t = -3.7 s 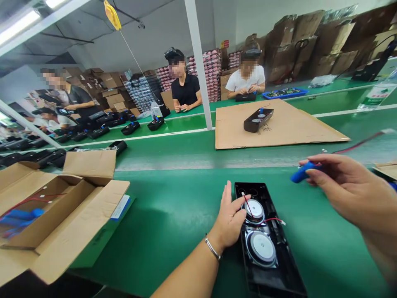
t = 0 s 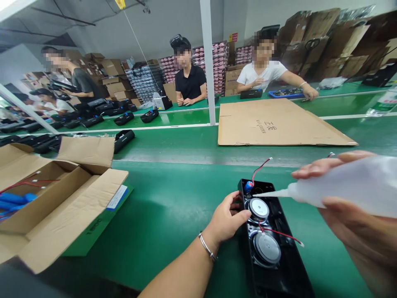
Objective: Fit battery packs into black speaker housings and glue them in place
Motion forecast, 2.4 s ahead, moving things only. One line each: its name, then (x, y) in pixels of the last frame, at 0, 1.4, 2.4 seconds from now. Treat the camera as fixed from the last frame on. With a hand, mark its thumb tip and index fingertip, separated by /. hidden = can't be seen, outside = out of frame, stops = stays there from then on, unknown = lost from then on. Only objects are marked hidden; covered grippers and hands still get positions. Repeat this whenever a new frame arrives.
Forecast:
black speaker housing: (272, 240) (269, 235) (266, 234)
translucent glue bottle: (347, 187) (278, 179) (284, 183)
right hand: (309, 192)/(329, 161) (254, 187)/(261, 165) (263, 191)/(272, 168)

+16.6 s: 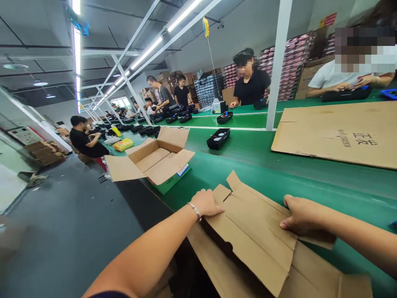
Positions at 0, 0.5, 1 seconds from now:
small brown cardboard box: (254, 228) (221, 240) (183, 253)
flattened brown cardboard: (316, 277) (270, 271) (226, 265)
left hand: (223, 212)/(211, 197) (185, 188)/(184, 193) (156, 281)/(164, 269)

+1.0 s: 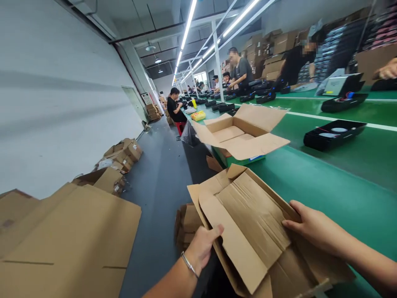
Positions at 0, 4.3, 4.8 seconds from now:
black speaker housing: (334, 134) (334, 134) outside
left hand: (224, 226)/(226, 223) (364, 142)/(331, 123) outside/(368, 145)

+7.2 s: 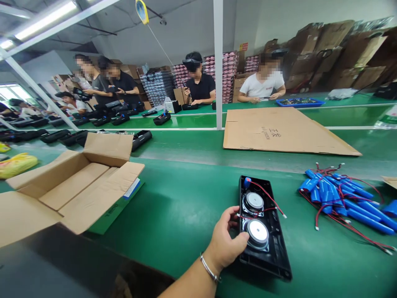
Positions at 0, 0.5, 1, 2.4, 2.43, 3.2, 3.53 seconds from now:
translucent glue bottle: hidden hidden (331, 150) (256, 162) (257, 162) (256, 164) (256, 165)
left hand: (246, 236)/(239, 209) (244, 229)/(238, 209) (243, 224)/(237, 208) (242, 230)/(234, 204) (242, 230)/(234, 204) (242, 227)/(234, 204) (242, 226)/(235, 205)

